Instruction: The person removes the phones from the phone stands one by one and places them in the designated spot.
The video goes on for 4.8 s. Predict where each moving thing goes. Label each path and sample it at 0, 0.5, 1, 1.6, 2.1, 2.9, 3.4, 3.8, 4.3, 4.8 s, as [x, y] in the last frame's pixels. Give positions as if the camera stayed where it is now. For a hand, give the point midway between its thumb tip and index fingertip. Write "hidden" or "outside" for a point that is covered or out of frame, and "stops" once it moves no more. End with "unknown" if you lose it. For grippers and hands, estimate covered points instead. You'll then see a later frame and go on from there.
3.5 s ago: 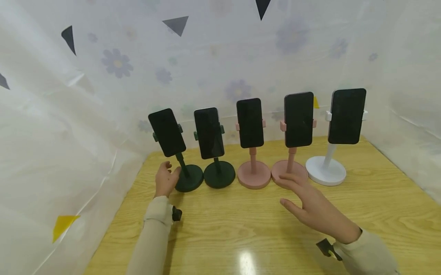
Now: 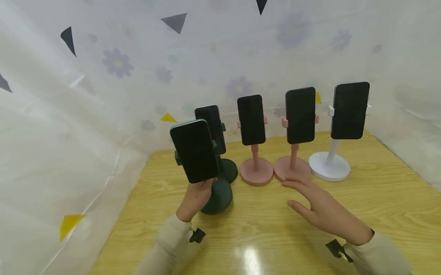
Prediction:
dark green phone stand: [211, 187] [242, 195] [256, 199] [262, 206] stops
black smartphone: [195, 151] [234, 155] [253, 160] [258, 165] stops
left hand: [218, 173] [249, 181] [265, 186] [272, 193] [270, 193] [270, 193] [269, 193] [270, 191] [272, 188] unknown
right hand: [287, 192] [288, 193] [287, 191] [287, 187] [283, 183] [263, 135] [248, 138] [244, 138] stops

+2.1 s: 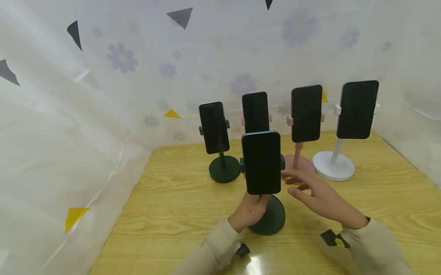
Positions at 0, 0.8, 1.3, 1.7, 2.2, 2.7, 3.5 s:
right hand: [286, 181] [268, 133] [253, 135] [249, 136] stops

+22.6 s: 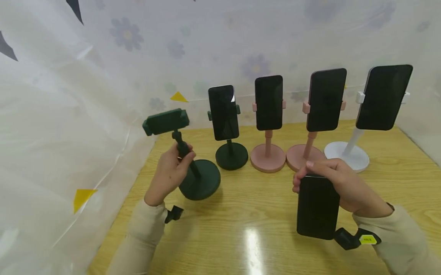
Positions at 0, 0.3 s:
dark green phone stand: [187, 157] [171, 138]
left hand: [196, 151] [176, 132]

